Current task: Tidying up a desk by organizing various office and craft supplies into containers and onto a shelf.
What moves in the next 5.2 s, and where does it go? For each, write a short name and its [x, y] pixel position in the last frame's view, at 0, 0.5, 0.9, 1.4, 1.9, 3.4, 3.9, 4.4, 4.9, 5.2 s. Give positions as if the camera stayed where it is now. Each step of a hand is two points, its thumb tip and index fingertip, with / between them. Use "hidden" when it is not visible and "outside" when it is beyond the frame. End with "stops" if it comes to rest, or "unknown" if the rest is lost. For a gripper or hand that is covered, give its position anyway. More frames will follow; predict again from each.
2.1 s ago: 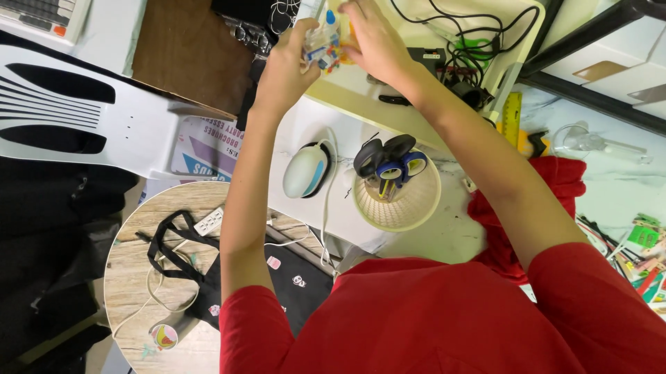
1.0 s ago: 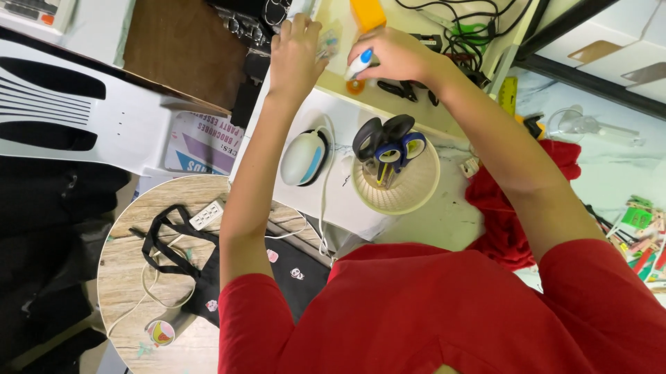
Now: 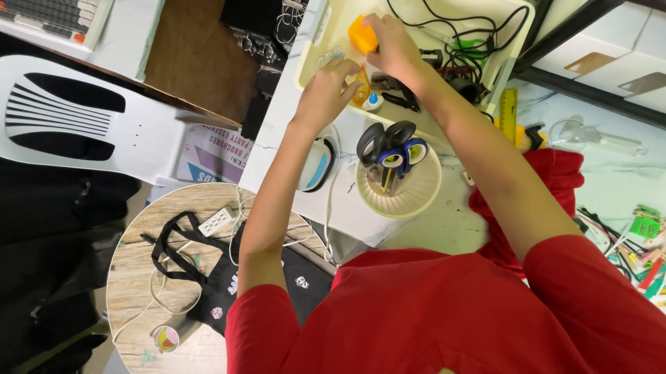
orange box-shaped sharpener: [363, 34] [376, 48] stops
translucent orange tape dispenser: [360, 88] [365, 84] [377, 92] [385, 97] [388, 103] [388, 103] [388, 103] [388, 103] [388, 103] hidden
green-handled scissors: [469, 48] [469, 48] [469, 48] [469, 48] hidden [386, 44] [398, 144] [407, 148] [419, 139] [419, 139]
red cloth: [520, 208] [520, 208] [520, 208] [520, 208] [520, 208] [520, 208] [520, 208] [525, 217] [554, 217] [529, 210]
left hand: [358, 85]/[357, 73] [367, 88]/[367, 76] [366, 82]/[370, 74] [371, 79]/[373, 73] [401, 79]/[406, 75] [397, 70]/[391, 71] [403, 169]/[398, 155] [428, 174]/[424, 157] [527, 227]/[540, 191] [537, 212]/[543, 186]
right hand: [370, 52]/[369, 21] [387, 61]/[392, 34] [398, 92]/[400, 74] [445, 75]/[451, 61] [432, 50]/[434, 41] [443, 94]/[436, 71] [435, 156]/[438, 119] [495, 219]/[510, 189] [550, 255]/[569, 246] [571, 264]/[587, 249]

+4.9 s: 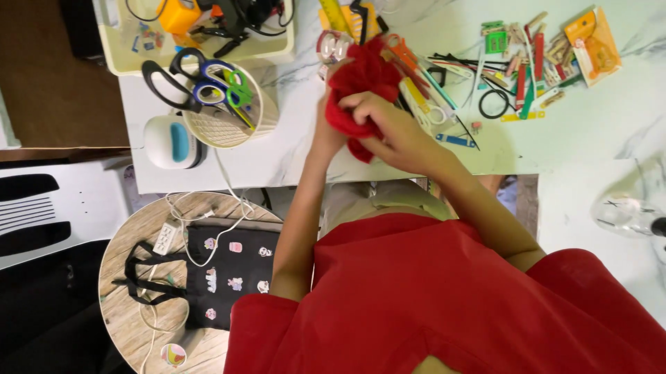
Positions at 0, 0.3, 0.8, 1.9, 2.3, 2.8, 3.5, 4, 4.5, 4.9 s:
red cloth: [362, 91] [351, 96] [364, 113] [360, 119] stops
white hooked weeding tool: hidden hidden [404, 77] [362, 131] [322, 146] [214, 113] [244, 100] hidden hidden hidden
short white craft tool: hidden hidden [393, 88] [384, 77] [318, 137] [211, 120] [240, 107] hidden hidden hidden
left hand: [364, 112]/[346, 74] [351, 95]/[336, 69] [360, 143]/[370, 89] [342, 120]/[346, 109] [297, 133]/[295, 117] [212, 115]/[202, 111] [245, 113]/[230, 99] [392, 111]/[392, 100] [437, 105]/[432, 100] [437, 129]/[451, 120]
right hand: [366, 129]/[366, 113] [410, 122]/[407, 101] [420, 106]/[428, 91] [391, 94]/[402, 92] [337, 150]/[334, 142] [270, 152]/[247, 127] [277, 141]/[261, 122] [406, 101]/[405, 88] [446, 106]/[454, 101] [453, 92]/[459, 84]

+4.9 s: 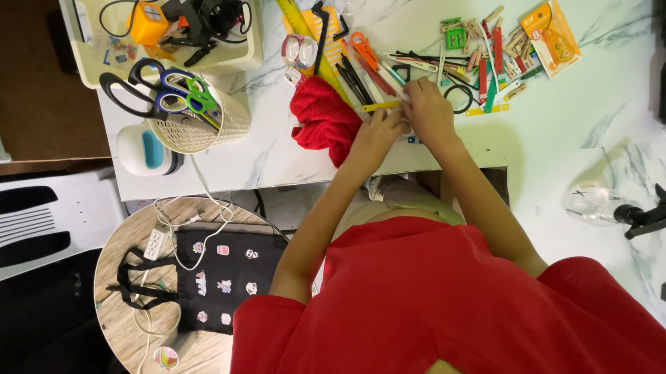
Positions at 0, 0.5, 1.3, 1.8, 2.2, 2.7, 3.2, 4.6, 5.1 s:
white-handled scissors: [386, 117] [385, 114] [149, 135] [196, 123] [215, 120] [210, 94] stops
white-handled brush: [387, 73] [386, 82] [201, 101] [152, 104] [151, 91] [154, 111] [156, 135] hidden hidden
orange utility cutter: [365, 52] [365, 52] [365, 52] [365, 52] [365, 52] [365, 52] [365, 52] [362, 73] [357, 72]
left hand: [388, 137]/[401, 129] [377, 133]/[382, 122] [135, 149]/[89, 150] [165, 149]/[143, 148] [167, 150]/[161, 150] [146, 151]/[126, 145] [161, 143]/[138, 130] [354, 74]/[338, 39] [360, 77]/[349, 66]
right hand: [402, 100]/[406, 92] [401, 105]/[408, 97] [234, 131]/[221, 120] [164, 109]/[150, 106] [161, 121]/[148, 109] [164, 145]/[144, 122] [180, 146]/[138, 117] [368, 69]/[364, 62] [385, 35]/[387, 27]

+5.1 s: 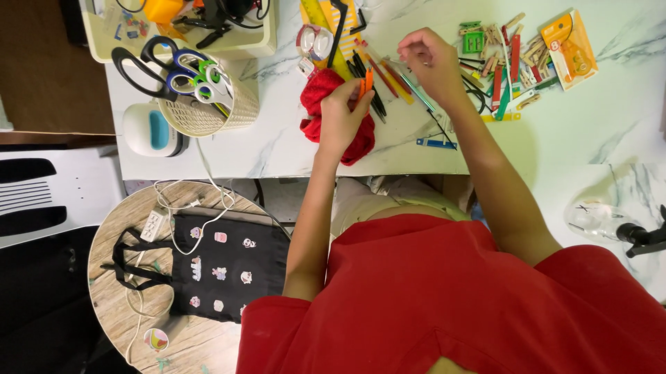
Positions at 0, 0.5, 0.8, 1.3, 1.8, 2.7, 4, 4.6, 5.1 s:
orange utility cutter: [366, 84] [364, 89] [358, 90] [239, 113] [177, 185] [205, 148] [249, 104] stops
clear plastic protractor ruler: hidden outside outside [259, 51] [194, 137] [198, 124] [213, 102] stops
yellow ruler: [319, 23] [319, 23] [319, 23] [319, 23] [319, 23] [319, 23] [319, 23] [319, 23] [351, 27]
left hand: [371, 93]/[361, 81] [368, 90]/[361, 82] [360, 89]/[353, 83] [234, 118]/[219, 110] [152, 198]/[140, 200] [178, 162]/[155, 156] [280, 114]/[277, 103] [362, 66]/[348, 34] [347, 66]/[327, 53]
right hand: [400, 54]/[403, 46] outside [381, 4]/outside [270, 59]/[266, 33] [187, 149]/[176, 137] [198, 143]/[184, 130] [322, 69]/[321, 63] [354, 11]/[356, 3] [328, 8]/outside

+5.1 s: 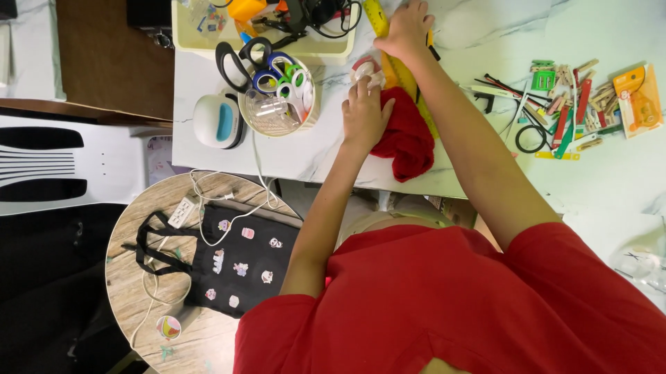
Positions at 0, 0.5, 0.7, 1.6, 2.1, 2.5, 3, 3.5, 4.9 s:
yellow ruler: [398, 60] [391, 51] [348, 76] [229, 125] [228, 145] [213, 134] stops
long black plastic tool: [373, 88] [373, 88] [373, 88] [373, 88] [373, 88] [414, 73] [416, 97] [416, 100] [259, 116]
left hand: [393, 104]/[376, 88] [382, 87]/[366, 56] [319, 82]/[315, 68] [219, 153]/[209, 145] [267, 181]/[260, 181] [380, 126]/[380, 117] [414, 88]/[407, 76] [415, 92]/[407, 88] [266, 132]/[248, 117]
right hand: [381, 42]/[400, 21] [379, 31]/[383, 17] [334, 54]/[339, 42] [240, 155]/[245, 144] [254, 161]/[259, 152] [408, 98]/[418, 93] [433, 123]/[444, 122] [435, 151]/[441, 131] [277, 135]/[263, 110]

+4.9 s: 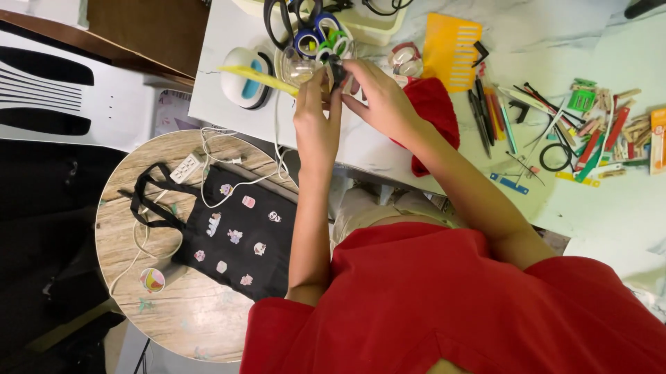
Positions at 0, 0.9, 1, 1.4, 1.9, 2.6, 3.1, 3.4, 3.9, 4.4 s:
round cream plastic basket: [315, 66] [320, 69] [320, 72] [338, 78] [457, 93] outside outside outside outside hidden
left hand: [337, 92]/[325, 70] [326, 103]/[324, 94] [326, 105]/[323, 96] [334, 117]/[333, 107] [449, 139]/[460, 135] outside outside outside outside outside
right hand: [344, 99]/[343, 67] [326, 81]/[321, 59] [328, 83]/[323, 60] [348, 119]/[350, 86] [463, 147]/[473, 134] outside outside outside outside outside

